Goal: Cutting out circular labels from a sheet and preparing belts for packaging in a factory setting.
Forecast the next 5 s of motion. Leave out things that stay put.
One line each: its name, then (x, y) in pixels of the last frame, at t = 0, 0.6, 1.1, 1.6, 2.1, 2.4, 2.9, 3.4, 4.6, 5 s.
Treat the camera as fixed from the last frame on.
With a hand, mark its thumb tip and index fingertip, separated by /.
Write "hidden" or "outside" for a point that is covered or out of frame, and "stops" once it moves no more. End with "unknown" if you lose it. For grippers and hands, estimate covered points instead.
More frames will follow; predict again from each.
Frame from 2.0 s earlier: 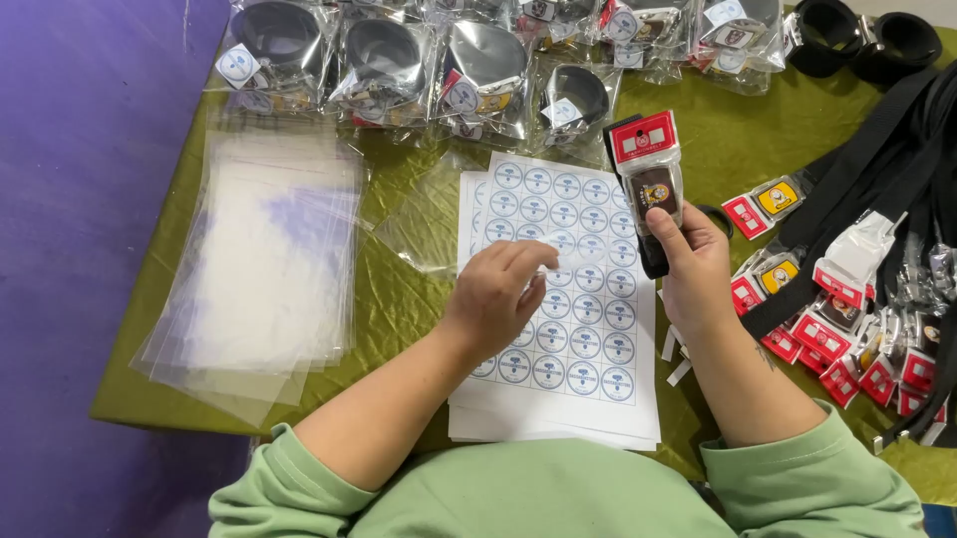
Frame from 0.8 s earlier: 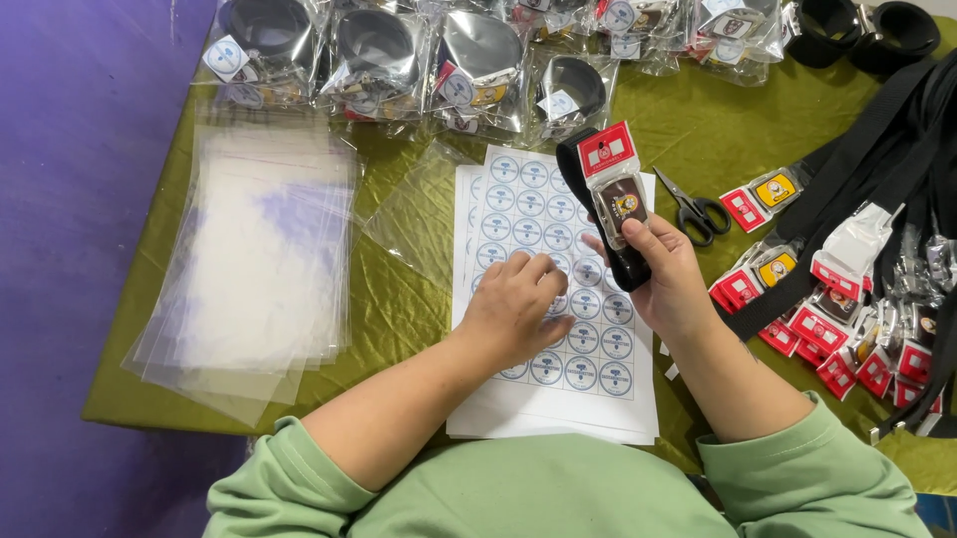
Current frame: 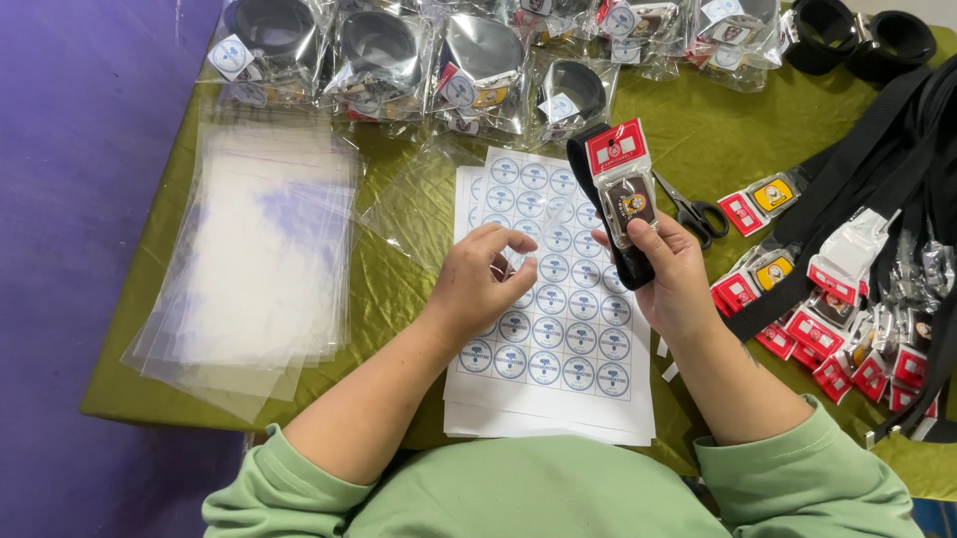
black belt with brown buckle and red tag: (618, 200) (615, 204) (610, 209) (612, 207) (608, 210) (602, 211) (555, 238) (558, 237) (548, 257) (560, 256)
clear plastic bag: (453, 212) (451, 205) (436, 195) (441, 177) (442, 179) (447, 180) (442, 197) (437, 197) (433, 205) (437, 205)
left hand: (532, 262)/(533, 250) (520, 263)/(516, 231) (484, 239)/(515, 231) (478, 223)/(500, 209) (480, 230)/(503, 203) (483, 234)/(498, 194) (499, 253)/(502, 216) (492, 247)/(495, 193) (501, 231)/(505, 193) (541, 268)/(556, 220)
right hand: (629, 214)/(622, 223) (627, 220)/(619, 221) (619, 236)/(611, 227) (619, 232)/(611, 215) (616, 233)/(608, 214) (612, 237)/(603, 215) (569, 266)/(557, 247) (567, 263)/(555, 253) (552, 276)/(553, 286) (564, 274)/(558, 279)

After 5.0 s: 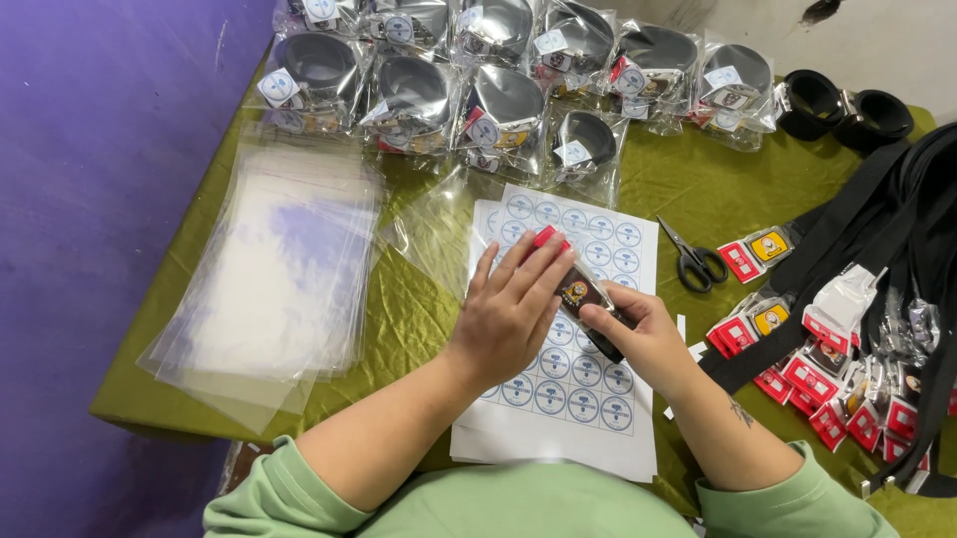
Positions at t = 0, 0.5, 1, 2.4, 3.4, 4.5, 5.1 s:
black belt with brown buckle and red tag: (573, 288) (559, 271) (610, 275) (547, 251) (557, 250) (530, 245) (545, 264)
clear plastic bag: (464, 233) (478, 218) (509, 205) (517, 233) (527, 227) (514, 239) (533, 258)
left hand: (557, 298)/(574, 254) (588, 330)/(615, 298) (433, 225)/(487, 210) (519, 257)/(532, 235) (502, 250)/(537, 227) (473, 231)/(530, 225) (489, 233)/(550, 248)
right hand: (576, 306)/(570, 311) (579, 319)/(582, 313) (612, 310)/(611, 308) (584, 307)/(572, 292) (591, 310)/(583, 301) (584, 308)/(576, 281) (618, 299)/(607, 303)

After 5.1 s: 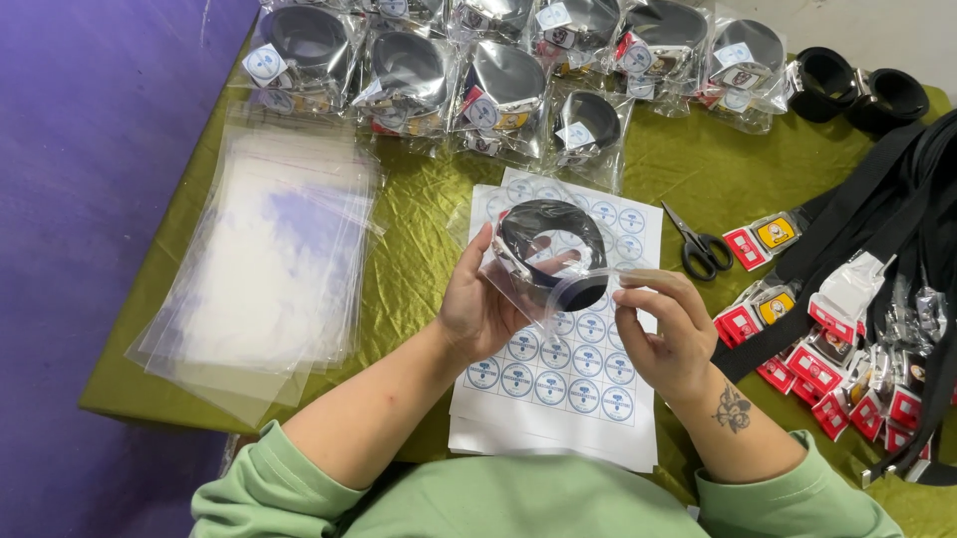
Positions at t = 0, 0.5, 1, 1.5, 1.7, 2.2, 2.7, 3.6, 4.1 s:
black belt with brown buckle and red tag: (547, 254) (544, 241) (565, 250) (567, 248) (560, 249) (570, 251) (570, 254) (561, 253) (543, 250)
clear plastic bag: (535, 248) (532, 229) (565, 258) (580, 275) (578, 279) (585, 282) (589, 282) (596, 277) (591, 272)
left hand: (489, 222)/(553, 237) (478, 230)/(527, 211) (537, 289)/(552, 223) (468, 234)/(531, 203) (487, 243)/(526, 204) (534, 287)/(544, 213) (547, 294)/(543, 211) (537, 289)/(539, 211) (530, 281)/(524, 201)
right hand: (624, 291)/(613, 296) (607, 309)/(584, 304) (591, 330)/(579, 309) (598, 314)/(582, 302) (580, 319)/(577, 295) (593, 328)/(583, 299) (573, 323)/(575, 310) (593, 308)/(584, 298) (583, 320)/(618, 276)

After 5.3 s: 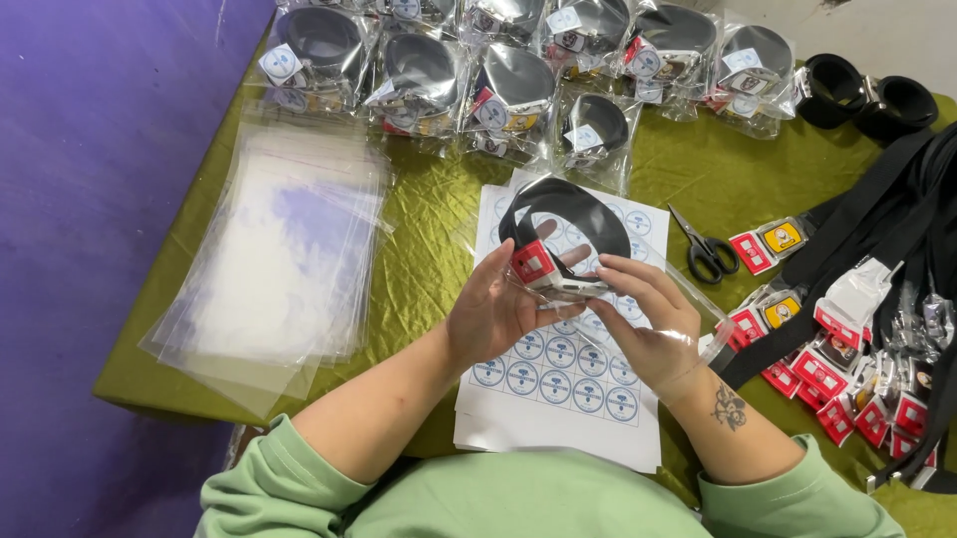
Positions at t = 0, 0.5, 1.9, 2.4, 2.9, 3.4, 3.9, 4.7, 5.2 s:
black belt with brown buckle and red tag: (562, 239) (568, 249) (509, 200) (538, 221) (522, 235) (525, 231) (733, 215) (731, 155) (731, 155)
clear plastic bag: (598, 269) (607, 283) (564, 195) (587, 204) (572, 234) (575, 234) (758, 183) (768, 180) (768, 180)
left hand: (500, 237)/(561, 237) (508, 246)/(575, 251) (426, 215)/(494, 196) (419, 198)/(438, 171) (493, 224)/(495, 195) (517, 232)/(498, 191) (536, 268)/(521, 222) (524, 275)/(506, 218) (530, 283)/(493, 221)
right hand: (588, 301)/(600, 270) (586, 305)/(596, 276) (662, 192)/(599, 149) (645, 169)/(583, 152) (706, 224)/(695, 219) (680, 230)/(648, 244) (815, 93)/(815, 113) (771, 219)/(773, 225) (714, 272)/(725, 259)

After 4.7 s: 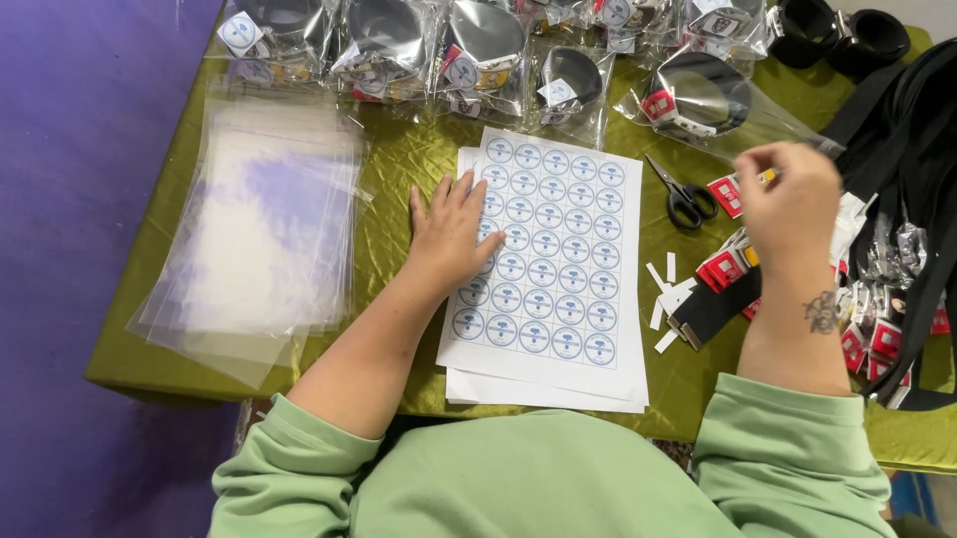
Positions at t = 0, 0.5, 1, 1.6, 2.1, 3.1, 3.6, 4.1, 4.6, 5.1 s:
black-handled scissors: (680, 194) (679, 199) (682, 185) (653, 193) (670, 174) (690, 163) (683, 173) (703, 169) (704, 185) (588, 238)
sheet of round blue labels: (544, 257) (535, 260) (525, 258) (524, 257) (529, 245) (492, 137) (484, 93) (500, 159) (426, 161) (412, 101)
left hand: (503, 234)/(482, 180) (510, 241)/(469, 183) (489, 243)/(452, 169) (486, 243)/(453, 171) (469, 185)/(476, 177) (393, 151)/(396, 142) (390, 195)/(380, 183) (529, 237)/(533, 242) (508, 224)/(511, 189) (496, 168)/(507, 202)
right hand: (741, 158)/(743, 164) (690, 219)/(701, 205) (690, 201)/(700, 181) (657, 213)/(666, 189) (666, 196)/(680, 176) (660, 186)/(675, 177) (643, 193)/(647, 186) (654, 187)/(670, 176) (647, 200)/(665, 189) (548, 267)/(558, 254)

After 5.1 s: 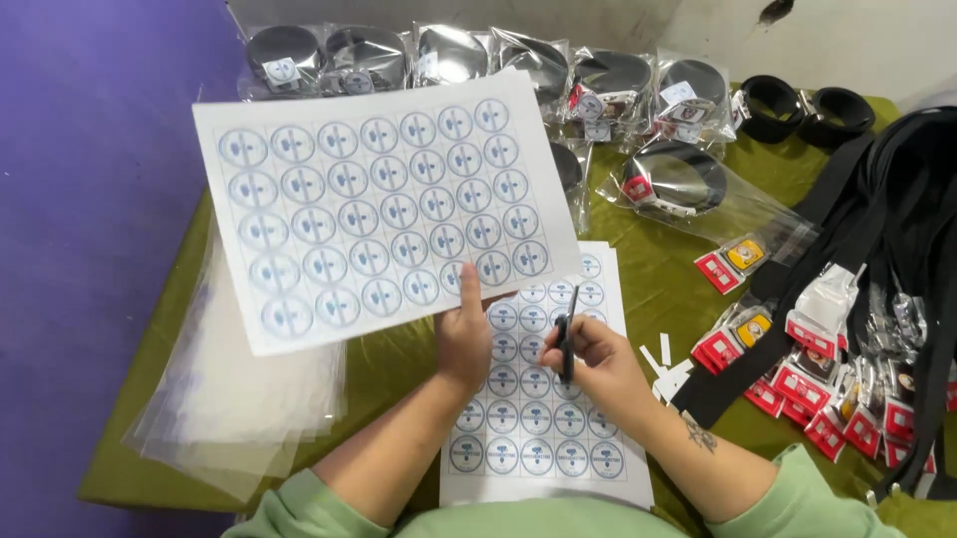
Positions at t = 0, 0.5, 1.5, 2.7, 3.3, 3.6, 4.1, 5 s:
black-handled scissors: (568, 332) (552, 380) (555, 355) (551, 354) (549, 350) (548, 350) (547, 351) (554, 348)
sheet of round blue labels: (393, 209) (389, 222) (399, 244) (401, 249) (401, 256) (400, 258) (395, 261) (404, 272)
left hand: (476, 265)/(492, 288) (506, 303)/(510, 286) (515, 315)/(467, 268) (513, 308)/(498, 276) (505, 320)/(503, 292) (501, 327)/(507, 299) (494, 335)/(513, 311) (499, 351)/(530, 333)
right hand: (533, 358)/(543, 343) (534, 405)/(543, 396) (543, 388)/(523, 361) (532, 389)/(527, 370) (527, 381)/(532, 378) (526, 380)/(532, 380) (524, 379)/(532, 382) (535, 379)/(541, 375)

